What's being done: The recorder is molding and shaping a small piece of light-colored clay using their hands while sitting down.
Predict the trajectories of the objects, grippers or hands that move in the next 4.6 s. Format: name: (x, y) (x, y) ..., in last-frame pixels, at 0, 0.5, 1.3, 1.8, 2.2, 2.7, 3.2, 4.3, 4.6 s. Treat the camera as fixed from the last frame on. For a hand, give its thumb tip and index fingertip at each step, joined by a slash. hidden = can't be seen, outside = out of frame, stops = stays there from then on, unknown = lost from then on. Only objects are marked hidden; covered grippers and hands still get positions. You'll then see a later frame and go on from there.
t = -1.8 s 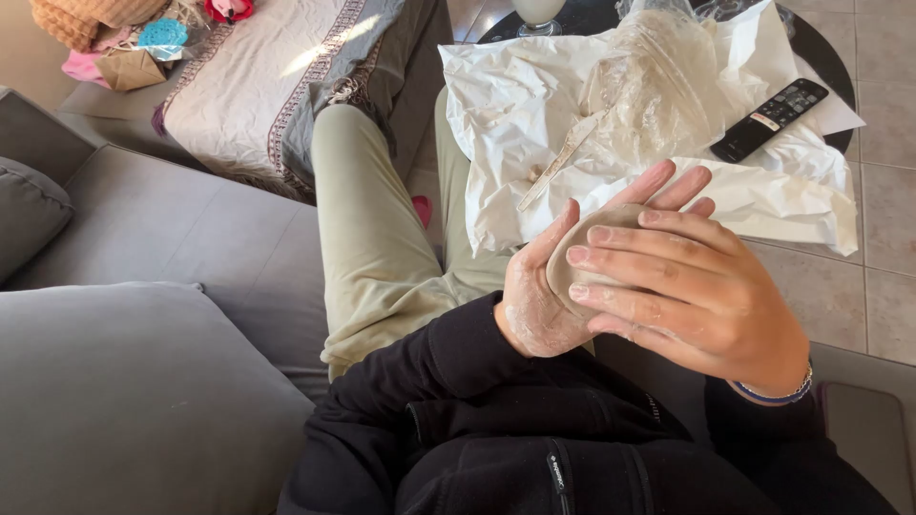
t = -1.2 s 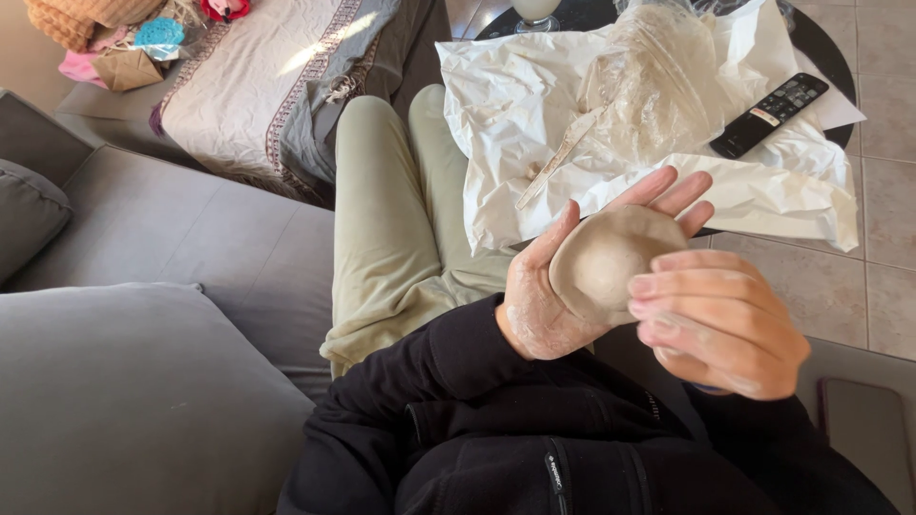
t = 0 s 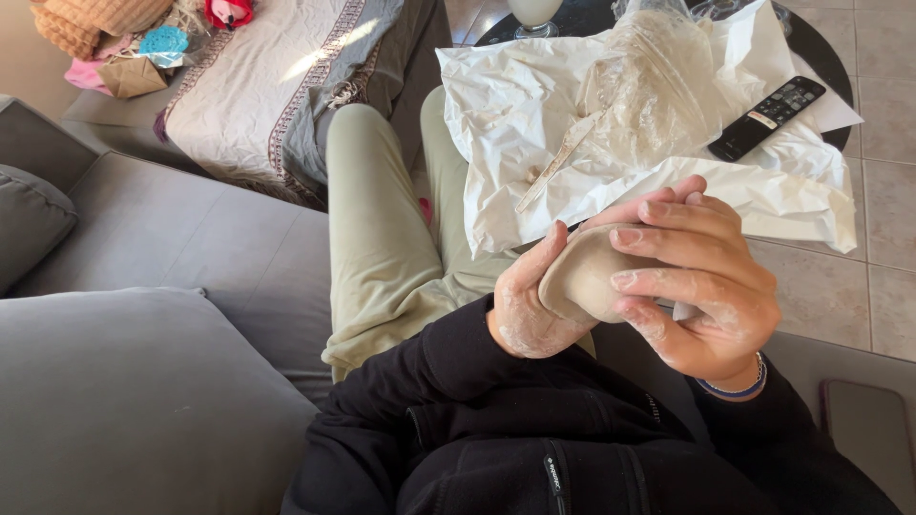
bowl-shaped clay piece: (598, 275) (609, 281) (621, 280) (565, 238) (558, 242) (559, 243) (565, 241) (585, 248) (592, 252)
left hand: (554, 211)/(668, 200) (561, 213)/(668, 203) (564, 206)/(671, 194) (484, 192)/(560, 124) (477, 194)/(555, 127) (476, 195)/(559, 126) (481, 194)/(565, 126) (508, 191)/(608, 131) (527, 195)/(620, 138)
right hand: (614, 294)/(627, 277) (642, 254)/(648, 261) (657, 372)/(602, 258) (618, 335)/(569, 251) (630, 320)/(583, 223) (608, 324)/(584, 239) (587, 359)/(549, 299) (586, 308)/(600, 217) (623, 290)/(614, 228)

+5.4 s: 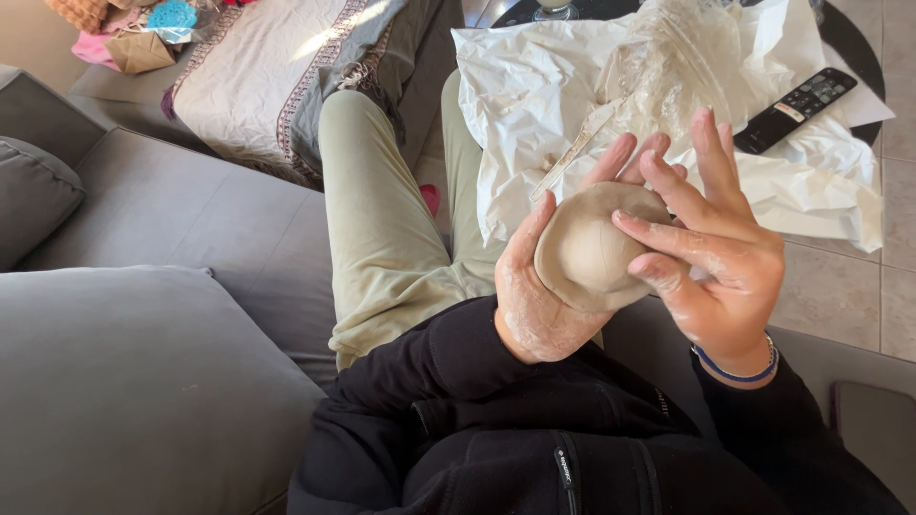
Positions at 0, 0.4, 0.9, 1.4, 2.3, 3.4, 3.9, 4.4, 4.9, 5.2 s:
bowl-shaped clay piece: (603, 246) (582, 231) (589, 238) (582, 244) (579, 235) (692, 188) (671, 351) (553, 286) (565, 290) (565, 290)
left hand: (541, 186)/(631, 136) (505, 178)/(589, 125) (513, 177)/(611, 124) (524, 183)/(617, 126) (528, 188)/(606, 128) (603, 359)/(632, 240) (533, 195)/(601, 139) (514, 189)/(605, 136) (535, 192)/(612, 140) (536, 188)/(609, 143)
right hand: (627, 262)/(628, 216) (603, 331)/(596, 273) (614, 329)/(583, 259) (567, 304)/(580, 242) (607, 308)/(626, 239) (736, 207)/(678, 163) (694, 411)/(706, 375) (560, 328)/(574, 311) (559, 320)/(553, 246) (554, 300)/(552, 250)

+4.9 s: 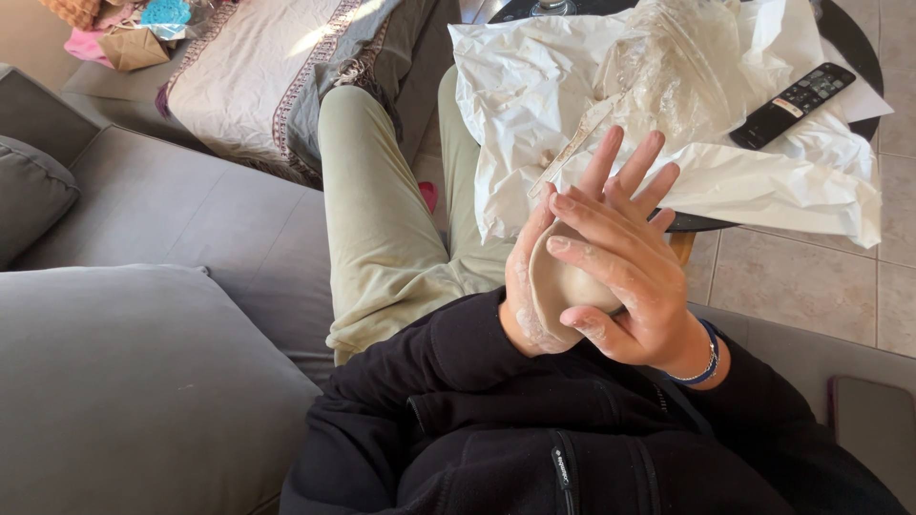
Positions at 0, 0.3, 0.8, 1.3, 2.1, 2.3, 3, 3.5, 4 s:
bowl-shaped clay piece: (570, 283) (570, 283) (569, 286) (653, 270) (680, 183) (675, 122) (597, 82) (633, 190) (556, 196)
left hand: (539, 182)/(618, 128) (540, 178)/(615, 131) (540, 187)/(624, 140) (549, 190)/(604, 132) (649, 200)/(636, 118) (625, 136)/(631, 84) (565, 80)/(587, 74) (526, 150)/(565, 48) (540, 222)/(563, 137)
right hand: (565, 314)/(558, 237) (559, 294)/(557, 242) (566, 297)/(563, 259) (705, 243)/(659, 223) (765, 158)/(696, 109) (763, 108)/(705, 61) (685, 44)/(643, 53) (671, 186)/(659, 180) (574, 221)/(600, 189)

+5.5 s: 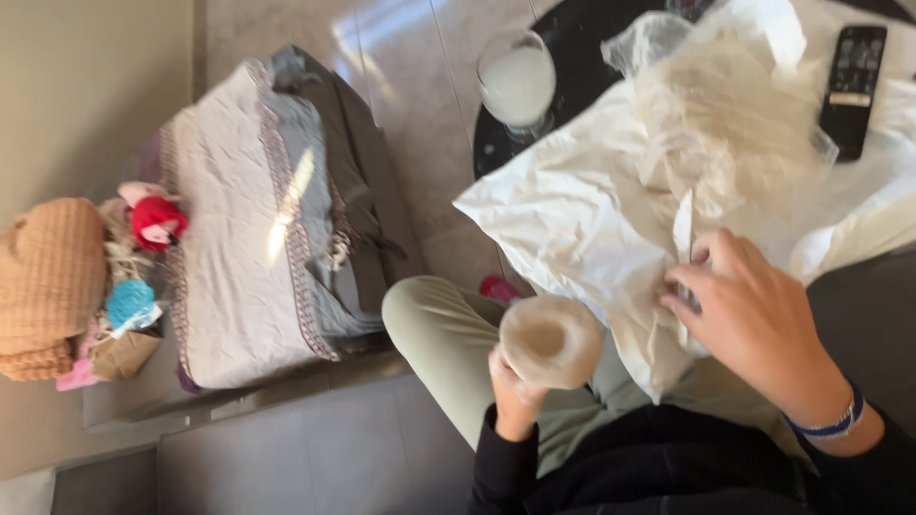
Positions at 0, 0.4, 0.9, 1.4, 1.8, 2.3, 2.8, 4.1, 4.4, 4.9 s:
bowl-shaped clay piece: (551, 342) (555, 346) (567, 345) (566, 364) (547, 383) (481, 457) (450, 476) (456, 460) (460, 452) (464, 451)
small clay ball: hidden (684, 269) (728, 281) (688, 307) (652, 331) (603, 360) (552, 391) (557, 368) (588, 363) (584, 367)
left hand: (564, 363)/(546, 324) (570, 371)/(558, 341) (596, 387)/(568, 330) (594, 375)/(572, 340) (581, 397)/(555, 354) (514, 478)/(489, 414) (480, 504)/(462, 439) (485, 489)/(466, 428) (490, 477)/(470, 423) (494, 474)/(478, 428)
right hand: (666, 301)/(677, 285) (689, 288)/(687, 258) (737, 290)/(720, 276) (699, 330)/(687, 319) (664, 346)/(652, 333) (528, 397)/(507, 386) (562, 428)/(546, 428) (539, 414)/(524, 375) (596, 379)/(563, 379) (574, 399)/(571, 382)

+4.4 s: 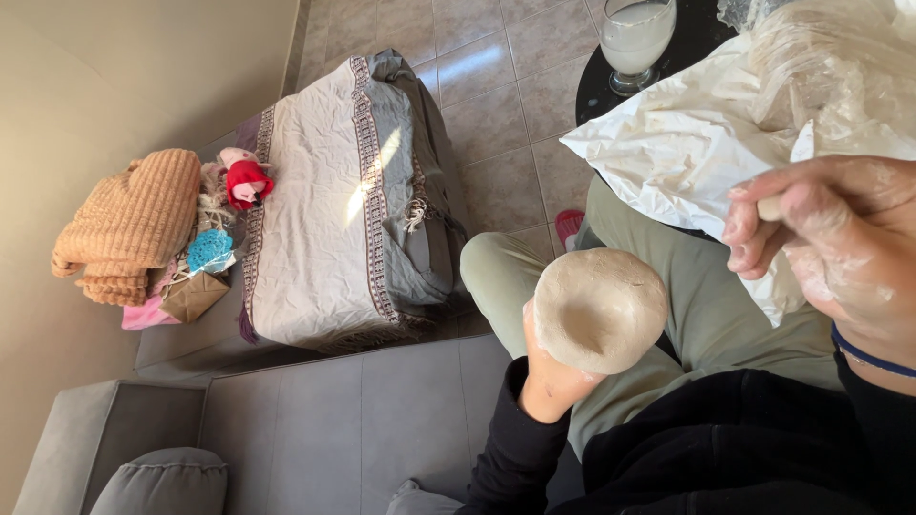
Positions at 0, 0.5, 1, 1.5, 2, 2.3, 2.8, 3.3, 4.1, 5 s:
bowl-shaped clay piece: (600, 310) (602, 313) (601, 312) (605, 318) (605, 314) (606, 326) (640, 330) (639, 331) (614, 303) (603, 337)
small clay ball: (771, 207) (757, 225) hidden hidden hidden hidden (630, 335) (627, 333) (604, 305) (601, 335)
left hand: (635, 335)/(614, 282) (639, 334)/(621, 290) (631, 343)/(614, 288) (641, 346)/(617, 284) (655, 335)/(634, 289) (666, 336)/(635, 280) (674, 347)/(657, 294) (686, 332)/(674, 289) (659, 327)/(633, 273) (650, 346)/(633, 292)
right hand: (804, 195)/(755, 205) (759, 237)/(752, 224) (749, 225)/(739, 199) (766, 232)/(745, 217) (650, 340)/(619, 316) (630, 349)/(589, 314) (636, 332)/(604, 263) (638, 331)/(595, 247) (673, 290)/(601, 226) (664, 406)/(609, 325)

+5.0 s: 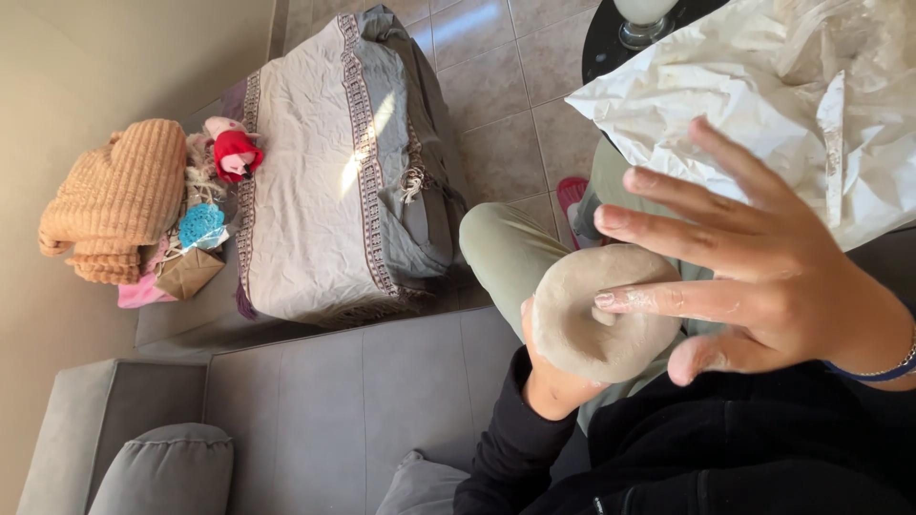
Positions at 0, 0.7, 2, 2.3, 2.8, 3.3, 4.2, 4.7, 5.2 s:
bowl-shaped clay piece: (605, 313) (587, 282) (634, 302) (629, 293) (614, 289) (632, 302) (640, 312) (634, 307) (583, 286)
small clay ball: (604, 313) hidden hidden (705, 199) hidden hidden hidden hidden hidden
left hand: (654, 321)/(637, 265) (637, 282)/(618, 243) (685, 315)/(664, 263) (677, 309)/(653, 259) (647, 273)/(617, 246) (670, 282)/(649, 240) (676, 292)/(658, 255) (670, 292)/(663, 252) (631, 297)/(607, 245)
right hand: (672, 387)/(613, 302) (636, 348)/(617, 343) (672, 268)/(675, 249) (769, 179)/(743, 187) (632, 302)/(612, 242) (628, 305)/(619, 265) (636, 316)/(621, 282) (643, 297)/(620, 267) (677, 266)/(626, 182)

